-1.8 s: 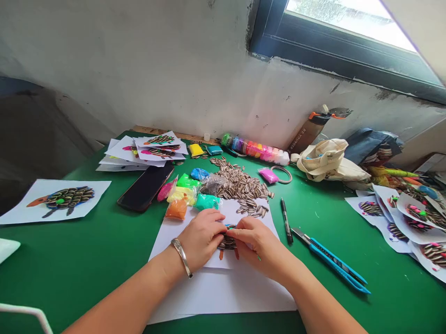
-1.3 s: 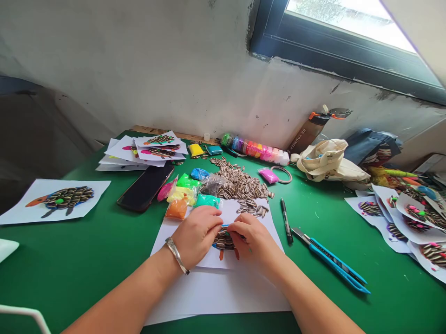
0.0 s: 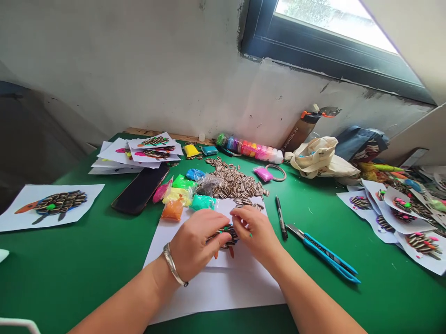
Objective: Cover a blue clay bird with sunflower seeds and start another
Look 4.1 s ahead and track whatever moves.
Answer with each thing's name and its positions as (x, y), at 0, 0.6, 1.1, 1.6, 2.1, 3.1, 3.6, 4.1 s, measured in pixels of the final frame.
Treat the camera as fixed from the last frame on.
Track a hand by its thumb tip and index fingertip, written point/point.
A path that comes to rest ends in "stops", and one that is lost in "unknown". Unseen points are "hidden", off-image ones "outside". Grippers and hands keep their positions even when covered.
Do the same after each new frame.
dark teal clay packet: (209, 149) (209, 149) (209, 149) (209, 149) (196, 147) (222, 216) (228, 218) (223, 221)
left hand: (226, 232)/(232, 223) (228, 234)/(235, 239) (207, 212)/(212, 202) (203, 204)/(205, 195) (202, 206)/(210, 199) (229, 221)/(225, 205) (235, 216)/(234, 217) (231, 219)/(231, 223)
right hand: (237, 220)/(229, 218) (221, 227)/(224, 229) (239, 203)/(235, 212) (238, 199)/(235, 209) (202, 151)/(202, 150) (234, 212)/(235, 214) (241, 210)/(238, 215) (235, 212)/(234, 220)

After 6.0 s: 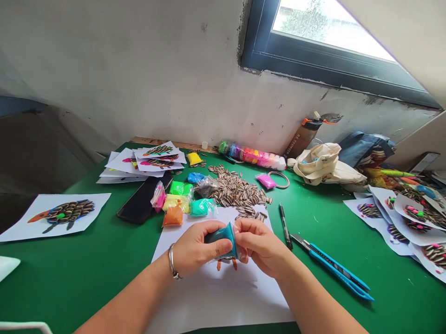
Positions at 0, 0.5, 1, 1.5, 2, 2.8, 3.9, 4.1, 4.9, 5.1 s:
dark teal clay packet: (222, 240) (224, 231) (222, 235) (221, 233) (222, 233) (226, 227) (217, 238) (218, 240) stops
left hand: (234, 243)/(235, 242) (232, 243)/(231, 214) (232, 243)/(235, 218) (230, 240)/(234, 216) (231, 240)/(235, 215) (230, 240)/(232, 210) (227, 229)/(222, 244) (229, 231)/(223, 247) (230, 235)/(223, 241) (231, 237)/(225, 240)
right hand: (233, 237)/(238, 241) (234, 223)/(238, 235) (235, 224)/(235, 234) (233, 222)/(234, 233) (236, 220)/(235, 229) (240, 218)/(242, 227) (233, 232)/(234, 241) (232, 236)/(236, 250) (230, 242)/(240, 250) (231, 245)/(244, 251)

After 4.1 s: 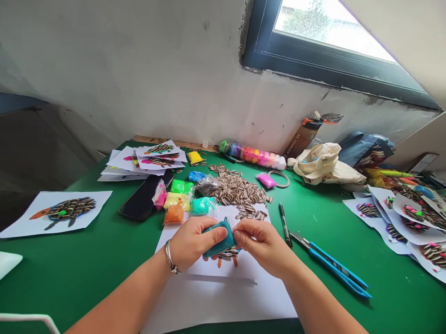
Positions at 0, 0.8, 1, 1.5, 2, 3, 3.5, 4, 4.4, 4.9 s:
dark teal clay packet: (220, 238) (221, 241) (222, 240) (222, 230) (239, 217) (237, 215) (237, 218) (230, 223) (234, 219) (231, 215)
left hand: (230, 228)/(224, 244) (231, 232)/(224, 238) (233, 234)/(226, 237) (225, 220)/(221, 214) (245, 223)/(240, 210) (239, 217)/(231, 219) (234, 225)/(231, 230) (225, 224)/(219, 238) (224, 228)/(216, 237) (225, 220)/(216, 233)
right hand: (233, 234)/(237, 247) (231, 239)/(242, 247) (232, 241)/(245, 248) (237, 229)/(248, 241) (240, 226)/(249, 241) (232, 228)/(239, 240) (236, 235)/(247, 246) (234, 230)/(243, 245) (232, 235)/(239, 249) (237, 224)/(246, 242)

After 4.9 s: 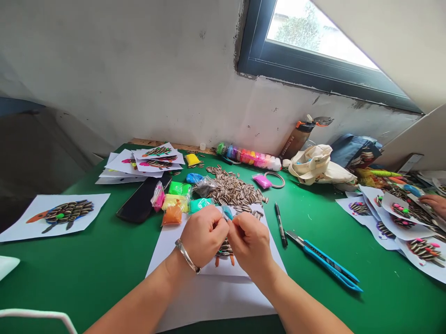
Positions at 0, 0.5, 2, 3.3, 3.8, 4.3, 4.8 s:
dark teal clay packet: (227, 214) (225, 246) (225, 223) (223, 224) (223, 220) (224, 228) (224, 229)
left hand: (222, 219)/(213, 232) (233, 225)/(221, 248) (221, 227)/(227, 211) (221, 230)/(232, 219) (221, 227)/(228, 211) (223, 232)/(233, 213) (222, 233)/(232, 215)
right hand: (234, 223)/(242, 240) (228, 237)/(235, 247) (241, 223)/(238, 217) (235, 233)/(227, 224) (236, 227)/(232, 223) (238, 227)/(224, 221) (235, 230)/(226, 228)

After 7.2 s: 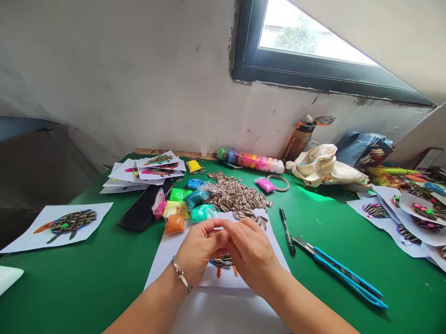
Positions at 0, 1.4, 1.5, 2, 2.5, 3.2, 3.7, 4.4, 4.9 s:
small pinch of dark teal clay: hidden (229, 232) (229, 233) (230, 234) (229, 231) (228, 229) (233, 231) (236, 221) (239, 220)
left hand: (233, 229)/(235, 227) (231, 231)/(230, 236) (231, 232)/(231, 237) (231, 231)/(232, 241) (231, 230)/(231, 238) (233, 229)/(227, 230) (239, 231)/(233, 232) (235, 223)/(233, 224) (222, 217)/(218, 223)
right hand: (229, 236)/(218, 229) (231, 236)/(222, 234) (231, 237)/(224, 237) (233, 238)/(225, 240) (232, 237)/(222, 236) (234, 231)/(228, 235) (238, 232)/(230, 236) (242, 223)/(234, 223) (241, 222)/(238, 227)

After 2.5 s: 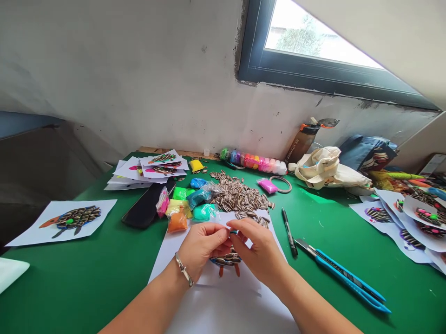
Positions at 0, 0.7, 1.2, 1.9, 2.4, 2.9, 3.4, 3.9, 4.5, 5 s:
small pinch of dark teal clay: (233, 231) (231, 228) (237, 230) (239, 221) (242, 220) hidden hidden hidden (242, 226) (238, 215)
left hand: (235, 230)/(234, 237) (237, 228)/(230, 229) (243, 230)/(236, 232) (239, 223)/(236, 224) (226, 217)/(222, 222) (223, 210)/(217, 221) (222, 196)/(218, 210) (220, 207)/(216, 221) (222, 211)/(220, 219) (226, 215)/(224, 222)
right hand: (235, 237)/(226, 235) (237, 230)/(231, 235) (241, 232)/(233, 235) (245, 223)/(237, 222) (244, 222)/(241, 227) (242, 224)/(242, 235) (242, 224)/(243, 238) (241, 225)/(242, 237) (241, 229)/(235, 229) (244, 228)/(236, 223)

